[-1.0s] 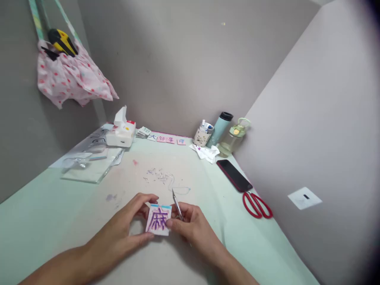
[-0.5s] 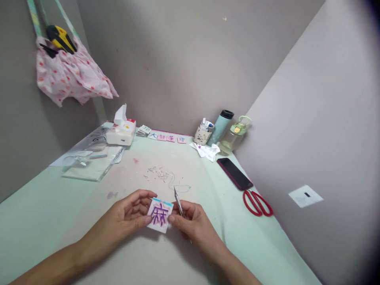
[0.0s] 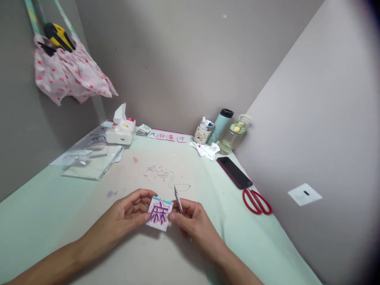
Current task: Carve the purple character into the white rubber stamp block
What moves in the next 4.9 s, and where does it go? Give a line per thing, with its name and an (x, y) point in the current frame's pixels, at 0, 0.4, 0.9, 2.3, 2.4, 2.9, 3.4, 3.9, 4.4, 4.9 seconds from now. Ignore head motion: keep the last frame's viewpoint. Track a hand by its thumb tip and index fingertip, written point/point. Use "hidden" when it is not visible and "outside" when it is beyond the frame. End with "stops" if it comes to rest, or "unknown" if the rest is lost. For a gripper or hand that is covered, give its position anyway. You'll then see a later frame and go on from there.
white rubber stamp block with purple character: (159, 214) (159, 214) (159, 214) (160, 215) (159, 214) (155, 217) (150, 211) stops
silver craft knife: (180, 207) (181, 208) (181, 207) (183, 208) (184, 208) (181, 206) (175, 214) (176, 220) stops
left hand: (149, 216)/(157, 194) (151, 210)/(154, 196) (150, 212)/(154, 197) (152, 214)/(157, 195) (152, 215)/(157, 194) (151, 230)/(160, 205) (146, 219)/(154, 202) (145, 217)/(152, 203) stops
right hand: (166, 213)/(168, 217) (165, 213)/(170, 218) (166, 213)/(169, 218) (167, 208)/(167, 212) (168, 207)/(166, 210) (167, 207)/(165, 215) (178, 216)/(171, 218) (181, 222)/(173, 224) stops

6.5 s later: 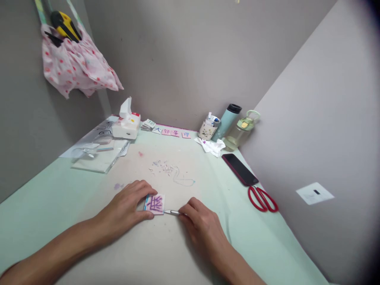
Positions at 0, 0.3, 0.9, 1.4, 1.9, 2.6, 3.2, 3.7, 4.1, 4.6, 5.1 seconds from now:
white rubber stamp block with purple character: (155, 204) (155, 204) (155, 204) (155, 206) (159, 210) (162, 215) (161, 210) (157, 203) (155, 205) stops
silver craft knife: (180, 214) (180, 213) (180, 213) (187, 200) (185, 212) (181, 213) (192, 211) (187, 204) (181, 213) (180, 217) (179, 216)
left hand: (151, 209)/(157, 198) (150, 210)/(157, 198) (150, 211)/(156, 199) (149, 212)/(157, 198) (155, 214)/(162, 201) (158, 219)/(165, 206) (156, 217)/(161, 199) (153, 210)/(158, 194) (153, 210)/(157, 198) stops
right hand: (185, 214)/(180, 219) (185, 214)/(180, 218) (184, 214)/(180, 217) (189, 201)/(187, 207) (168, 219)/(175, 221) (174, 224)/(182, 226) (180, 219)/(184, 224) (189, 204)/(184, 210) (184, 211)/(180, 220) (180, 215)/(179, 222) (179, 216)/(179, 223)

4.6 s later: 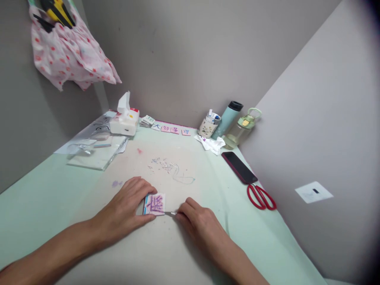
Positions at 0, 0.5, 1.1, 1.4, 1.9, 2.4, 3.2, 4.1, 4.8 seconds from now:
right hand: (180, 213)/(179, 220) (179, 214)/(179, 221) (178, 214)/(178, 219) (178, 214)/(178, 220) (182, 213)/(178, 222) (182, 213)/(178, 221) (190, 222)/(175, 224) (186, 215)/(177, 222) (188, 217)/(177, 222)

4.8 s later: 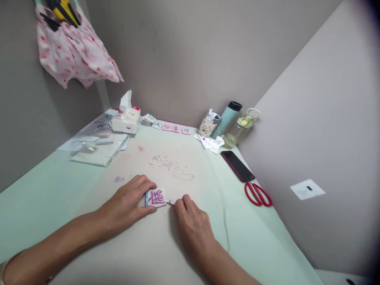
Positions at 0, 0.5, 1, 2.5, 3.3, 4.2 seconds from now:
white rubber stamp block with purple character: (156, 198) (155, 198) (155, 197) (157, 196) (160, 200) (160, 207)
silver craft knife: (178, 206) (178, 205) (180, 197) (180, 204) (184, 204) (187, 206)
left hand: (152, 203)/(156, 192) (151, 204)/(155, 192) (151, 204)/(155, 192) (157, 207)/(156, 187) (159, 210)/(162, 192) (158, 215)/(164, 199)
right hand: (187, 212)/(177, 217) (182, 205)/(178, 213) (177, 197)/(180, 203) (175, 206)/(179, 211) (168, 212)/(178, 212) (182, 213)/(184, 217)

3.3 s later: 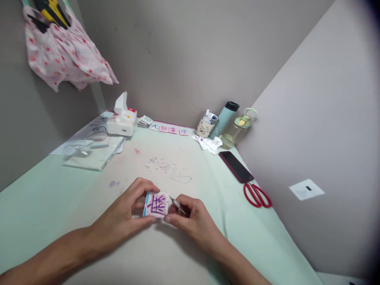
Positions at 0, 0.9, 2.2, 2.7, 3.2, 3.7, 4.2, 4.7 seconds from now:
white rubber stamp block with purple character: (156, 205) (157, 211) (187, 182) (193, 179) (165, 208) (164, 207) (161, 206) (152, 207)
silver craft knife: (181, 208) (184, 211) (204, 195) (207, 193) (186, 205) (185, 206) (184, 204) (179, 210)
left hand: (154, 215)/(158, 196) (153, 221)/(160, 203) (161, 179)/(161, 176) (184, 193)/(183, 181) (154, 210)/(159, 185) (160, 213)/(167, 194) (157, 214)/(163, 196) (150, 213)/(157, 194)
right hand: (164, 217)/(174, 217) (179, 218)/(181, 222) (195, 180)/(197, 191) (200, 178)/(201, 188) (169, 204)/(173, 216) (170, 216)/(176, 218) (175, 206)/(175, 211) (183, 211)/(177, 215)

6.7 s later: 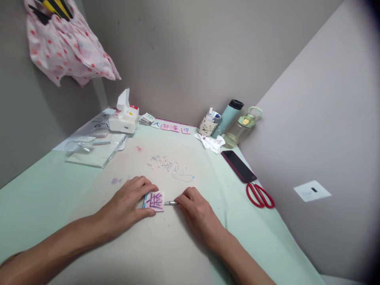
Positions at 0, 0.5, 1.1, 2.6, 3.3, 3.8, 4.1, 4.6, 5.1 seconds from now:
right hand: (182, 203)/(175, 206) (182, 200)/(174, 204) (181, 198)/(172, 199) (186, 202)/(178, 205) (188, 204)/(178, 207) (188, 206)/(177, 209) (188, 206)/(175, 208) (184, 197)/(174, 200) (176, 199)/(170, 199)

